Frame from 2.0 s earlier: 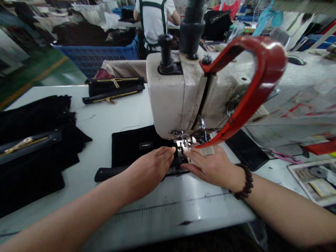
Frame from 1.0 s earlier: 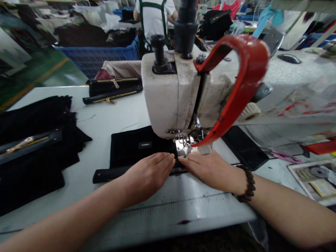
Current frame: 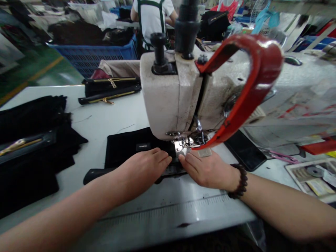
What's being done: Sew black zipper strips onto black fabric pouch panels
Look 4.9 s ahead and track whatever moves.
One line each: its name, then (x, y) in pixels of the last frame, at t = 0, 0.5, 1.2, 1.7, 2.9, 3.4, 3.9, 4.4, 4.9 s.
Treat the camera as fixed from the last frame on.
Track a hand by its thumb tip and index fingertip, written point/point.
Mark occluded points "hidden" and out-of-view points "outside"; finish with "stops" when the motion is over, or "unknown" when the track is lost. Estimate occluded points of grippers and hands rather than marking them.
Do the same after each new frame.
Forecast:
black zippered fabric pouch: (134, 151) (136, 151) (136, 149) (136, 146) (137, 141) (136, 140) (136, 139) (136, 140) (134, 147)
left hand: (158, 163)/(169, 163) (168, 166)/(174, 160) (167, 161)/(172, 158) (166, 159)/(173, 154) (167, 151)/(173, 146) (167, 151)/(172, 147) (167, 149)/(171, 147) (169, 152)/(173, 148) (162, 163)/(167, 166)
right hand: (186, 162)/(182, 162) (184, 164)/(187, 168) (185, 161)/(185, 165) (185, 158)/(183, 157) (183, 152)/(179, 152) (183, 151)/(180, 151) (182, 151)/(178, 149) (183, 153)/(184, 157) (181, 159)/(182, 157)

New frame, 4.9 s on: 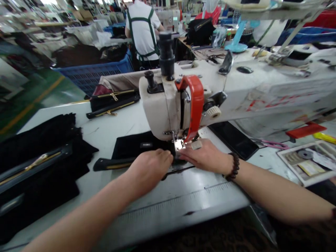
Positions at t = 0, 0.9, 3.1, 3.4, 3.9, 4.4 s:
black zippered fabric pouch: (139, 150) (118, 217) (120, 92) stops
black zippered fabric pouch: (36, 183) (36, 183) outside outside (138, 234) (159, 228)
left hand: (164, 160)/(169, 163) (103, 195)/(115, 171) outside unknown
right hand: (180, 156)/(181, 154) (181, 205)/(174, 195) unknown

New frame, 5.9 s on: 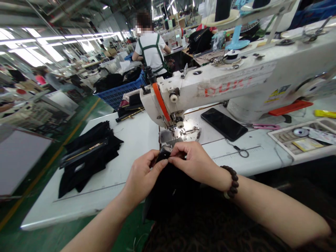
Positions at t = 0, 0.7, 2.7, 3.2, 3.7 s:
black zippered fabric pouch: (167, 186) (149, 179) (153, 150) (159, 152) (158, 151)
left hand: (166, 160)/(166, 159) (153, 154)/(153, 158) (161, 129)/(162, 131) (168, 129)/(170, 128) (169, 128)/(172, 126)
right hand: (170, 160)/(172, 162) (169, 161)/(169, 161) (171, 141)/(170, 144) (178, 145)/(177, 147) (178, 146)/(177, 147)

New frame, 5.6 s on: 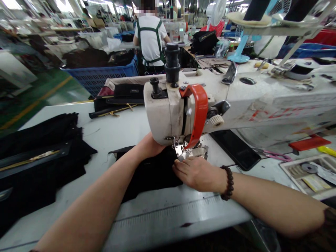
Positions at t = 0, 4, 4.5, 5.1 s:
black zippered fabric pouch: (151, 170) (146, 170) (145, 168) (143, 167)
left hand: (169, 139)/(173, 141) (173, 162)/(172, 152) (173, 162)/(172, 152) (171, 163)/(173, 159)

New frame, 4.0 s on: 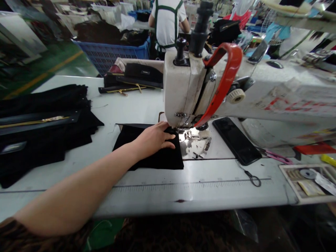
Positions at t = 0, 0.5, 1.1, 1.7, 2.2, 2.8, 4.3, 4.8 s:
black zippered fabric pouch: (148, 148) (147, 147) (146, 144) (145, 140) (146, 140) (147, 141) (145, 142) (145, 138)
left hand: (175, 146)/(175, 137) (175, 146)/(175, 137) (173, 146)/(175, 144) (172, 143)/(174, 141) (171, 161)/(175, 153) (171, 161)/(178, 157) (173, 165)/(180, 162) (169, 165)/(178, 163)

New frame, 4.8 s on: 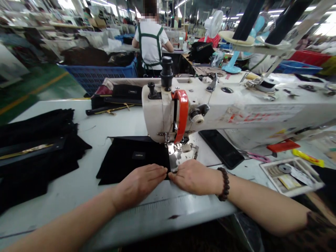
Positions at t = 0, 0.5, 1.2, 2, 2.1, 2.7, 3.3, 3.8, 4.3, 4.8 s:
black zippered fabric pouch: (134, 157) (135, 158) (135, 158) (135, 155) (135, 155) (134, 154) (135, 154) (134, 145) (136, 138) (134, 137)
left hand: (159, 181)/(168, 178) (159, 181)/(169, 178) (159, 181)/(168, 177) (160, 178)/(167, 174) (159, 177)/(166, 174) (159, 177)/(167, 174) (159, 176)/(167, 173) (159, 165)/(166, 161) (159, 154)/(165, 153) (160, 149)/(165, 149)
right hand: (174, 180)/(174, 180) (177, 156)/(178, 155) (175, 157)/(177, 157) (171, 172)/(168, 165) (173, 170)/(169, 164) (179, 154)/(181, 152) (173, 177)/(169, 173) (172, 171)/(168, 161) (170, 165)/(168, 153) (169, 166)/(168, 154)

